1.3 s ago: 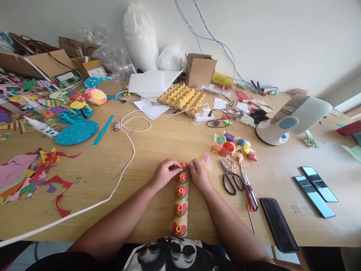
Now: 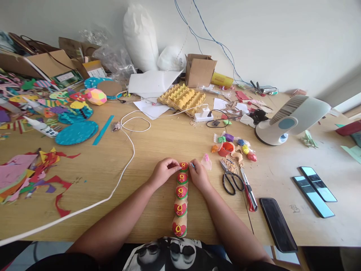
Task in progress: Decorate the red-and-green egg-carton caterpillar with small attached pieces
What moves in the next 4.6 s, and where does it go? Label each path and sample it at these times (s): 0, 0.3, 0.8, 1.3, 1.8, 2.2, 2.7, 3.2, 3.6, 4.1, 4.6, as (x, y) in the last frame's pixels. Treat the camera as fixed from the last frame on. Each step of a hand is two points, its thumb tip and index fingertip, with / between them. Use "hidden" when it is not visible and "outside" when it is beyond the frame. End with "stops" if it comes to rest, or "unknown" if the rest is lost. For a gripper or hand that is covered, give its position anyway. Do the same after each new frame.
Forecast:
thin blue sculpting tool: (193, 165) (193, 165) (192, 165) (193, 164) (195, 164) (198, 168) (196, 172) (197, 170) (198, 169) (202, 163) (200, 165)
left hand: (182, 166)/(179, 167) (182, 167)/(179, 167) (182, 167)/(179, 167) (180, 164)/(178, 164) (180, 164)/(179, 164) (183, 172)/(184, 167) (183, 173)/(185, 172) (182, 172)/(185, 171) (181, 173)/(184, 173) (177, 165)/(178, 165) (177, 164)/(180, 162)
right hand: (189, 163)/(190, 168) (189, 163)/(189, 168) (189, 164)/(189, 168) (189, 163)/(190, 168) (189, 163)/(191, 168) (186, 166)/(188, 173) (185, 167)/(186, 178) (183, 171)/(183, 174) (183, 171)/(183, 176) (193, 164)/(195, 169) (186, 166)/(187, 166)

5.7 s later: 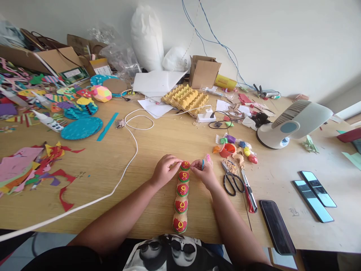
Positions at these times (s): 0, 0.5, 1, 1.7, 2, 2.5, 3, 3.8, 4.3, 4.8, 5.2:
right hand: (189, 167)/(191, 167) (188, 167)/(192, 171) (185, 168)/(189, 169) (184, 167)/(190, 169) (185, 168)/(191, 169) (188, 166)/(190, 167) (186, 166)/(190, 168) (194, 160)/(196, 167) (191, 164)/(193, 166) stops

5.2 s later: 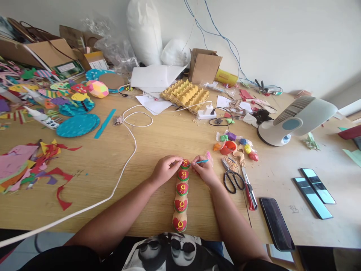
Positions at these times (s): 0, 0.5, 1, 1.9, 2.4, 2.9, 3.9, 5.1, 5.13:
thin blue sculpting tool: (200, 161) (200, 161) (200, 161) (200, 162) (200, 162) (201, 161) (200, 162) (212, 157) (213, 157)
right hand: (191, 162)/(194, 165) (191, 161)/(194, 164) (190, 162)/(193, 164) (190, 161)/(193, 165) (191, 161)/(193, 165) (191, 161)/(194, 164) (191, 162)/(193, 164) (206, 153)/(205, 156) (207, 152)/(205, 156)

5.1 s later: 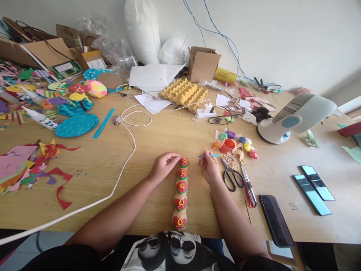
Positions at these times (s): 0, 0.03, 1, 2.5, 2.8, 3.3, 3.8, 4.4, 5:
thin blue sculpting tool: (211, 156) (212, 156) (197, 168) (197, 169) (196, 170) (213, 164) (240, 164) (211, 169) hidden
left hand: (179, 158)/(180, 157) (179, 158)/(180, 157) (181, 163)/(182, 161) (184, 167)/(185, 163) (184, 169)/(187, 168) (178, 160)/(176, 161) (176, 154)/(172, 153) (177, 154)/(176, 153) (177, 154)/(177, 153)
right hand: (205, 151)/(205, 155) (206, 150)/(205, 154) (191, 164)/(183, 157) (186, 166)/(186, 161) (186, 168)/(184, 163) (206, 154)/(201, 155) (235, 149)/(228, 153) (212, 163)/(209, 162) (217, 156)/(203, 150)

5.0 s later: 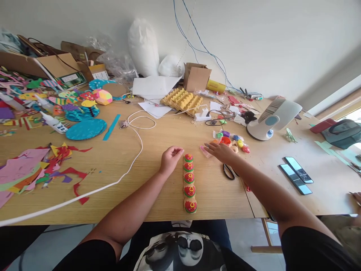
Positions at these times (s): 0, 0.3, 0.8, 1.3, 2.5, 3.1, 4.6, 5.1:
thin blue sculpting tool: hidden hidden hidden hidden hidden hidden (208, 155) (204, 162)
small plastic bag of pink clay: (205, 152) (205, 152) (205, 152) (209, 153) (209, 151) (210, 150) (200, 150) (194, 157)
left hand: (183, 150)/(182, 150) (183, 150)/(181, 150) (183, 150)/(181, 150) (183, 150)/(181, 150) (182, 150)/(180, 150) (182, 149)/(180, 149) (188, 154)/(186, 153) (191, 158)/(191, 158)
right hand: (216, 152)/(204, 148) (213, 151)/(202, 153) (214, 152)/(200, 150) (212, 152)/(204, 151) (212, 149)/(208, 151) (213, 148)/(207, 148) (200, 152)/(199, 147) (193, 162)/(190, 153)

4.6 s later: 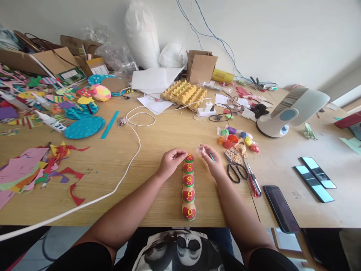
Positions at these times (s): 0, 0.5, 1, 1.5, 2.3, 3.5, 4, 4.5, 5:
red-and-green egg-carton caterpillar: (188, 184) (188, 184) (188, 184) (188, 184) (188, 184) (188, 184) (186, 169) (188, 165) (187, 165)
thin blue sculpting tool: (210, 156) (205, 163) (208, 163) (206, 166) (204, 169) (203, 163) (205, 160) (206, 159) (212, 160)
small plastic bag of pink clay: (201, 151) (194, 159) (195, 158) hidden hidden (213, 148) stops
left hand: (187, 154)/(186, 153) (190, 159)/(191, 158) (192, 163)/(194, 161) (191, 161)/(191, 159) (188, 158)/(189, 157) (181, 153)/(182, 146) (180, 152)/(180, 144) (180, 152)/(181, 144) (176, 149)/(176, 143)
right hand: (201, 152)/(200, 146) (193, 163)/(190, 154) (197, 160)/(190, 155) (194, 162)/(192, 160) (193, 162)/(189, 160) (196, 157)/(198, 162) (198, 153)/(199, 161) (199, 152)/(200, 160) (207, 151)/(202, 156)

